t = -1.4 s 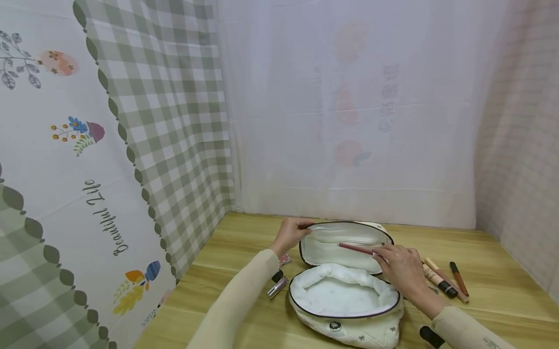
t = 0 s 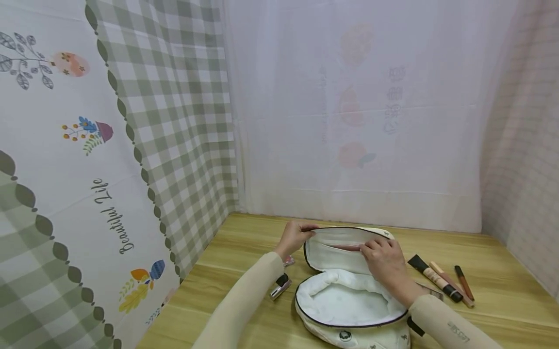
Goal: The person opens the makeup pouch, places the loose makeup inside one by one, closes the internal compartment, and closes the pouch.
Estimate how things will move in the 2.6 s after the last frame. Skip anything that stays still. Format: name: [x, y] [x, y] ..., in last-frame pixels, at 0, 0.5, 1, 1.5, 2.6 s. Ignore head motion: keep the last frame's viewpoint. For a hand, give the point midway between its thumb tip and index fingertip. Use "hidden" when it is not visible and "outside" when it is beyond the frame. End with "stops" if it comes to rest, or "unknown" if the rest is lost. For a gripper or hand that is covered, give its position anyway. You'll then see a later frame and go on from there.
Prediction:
dark pink makeup pencil: [351, 248] [347, 253] [349, 266] stops
right hand: [367, 251] [365, 254] [366, 257] [373, 257] [449, 260]

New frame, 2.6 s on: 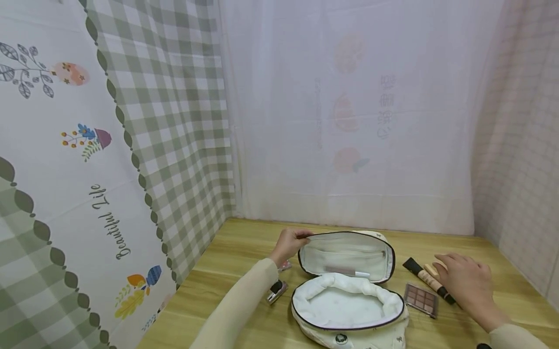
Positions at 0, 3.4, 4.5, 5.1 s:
cream quilted makeup pouch: [348, 294] [339, 288] stops
brown makeup pencil with black cap: hidden [457, 270] [411, 257] [390, 254]
right hand: [441, 263] [478, 284] [431, 266] [409, 261]

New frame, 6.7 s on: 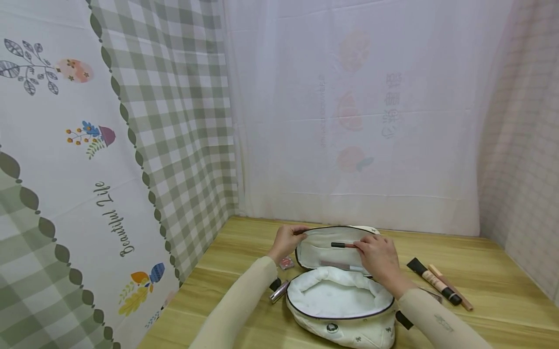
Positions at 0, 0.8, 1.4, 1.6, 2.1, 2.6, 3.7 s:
brown makeup pencil with black cap: [350, 245] [344, 248] [340, 260] stops
right hand: [363, 249] [354, 249] [355, 252] [355, 253] [361, 254] [375, 252] [455, 272]

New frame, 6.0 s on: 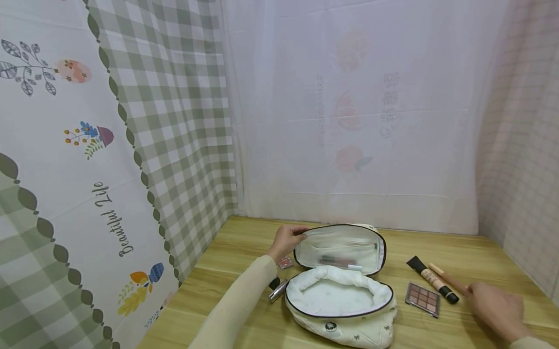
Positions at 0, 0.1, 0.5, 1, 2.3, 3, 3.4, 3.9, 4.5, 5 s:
peach makeup pencil with cream cap: hidden [454, 281] [449, 272] [433, 261] [391, 250] [363, 245] [355, 243] [346, 244] [339, 264] [339, 260]

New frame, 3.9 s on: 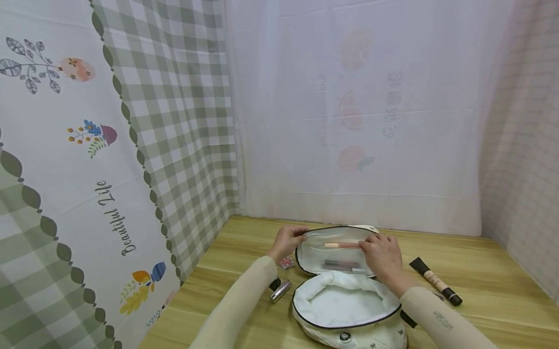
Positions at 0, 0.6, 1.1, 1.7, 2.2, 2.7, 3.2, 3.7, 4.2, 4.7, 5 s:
peach makeup pencil with cream cap: [348, 245] [341, 265] stops
left hand: [315, 235] [315, 232] [316, 230] [318, 226] [325, 236] [327, 265] [324, 287] [319, 308] [320, 313] [319, 320] [320, 322]
right hand: [367, 250] [363, 252] [364, 252] [367, 257] [373, 263] [380, 269] [384, 275] [390, 278] [412, 270] [446, 276] [435, 287]

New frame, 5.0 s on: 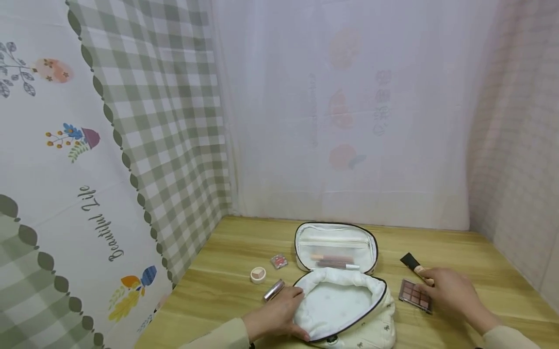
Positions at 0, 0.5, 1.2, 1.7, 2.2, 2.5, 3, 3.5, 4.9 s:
nine-pan eyeshadow palette: [416, 296] [415, 294] [410, 292] [406, 276] [386, 263] [369, 264] [351, 275] [338, 288] [328, 298]
right hand: [426, 282] [422, 299] [421, 298] [418, 280] [395, 268] [380, 268] [359, 278] [347, 291] [338, 306]

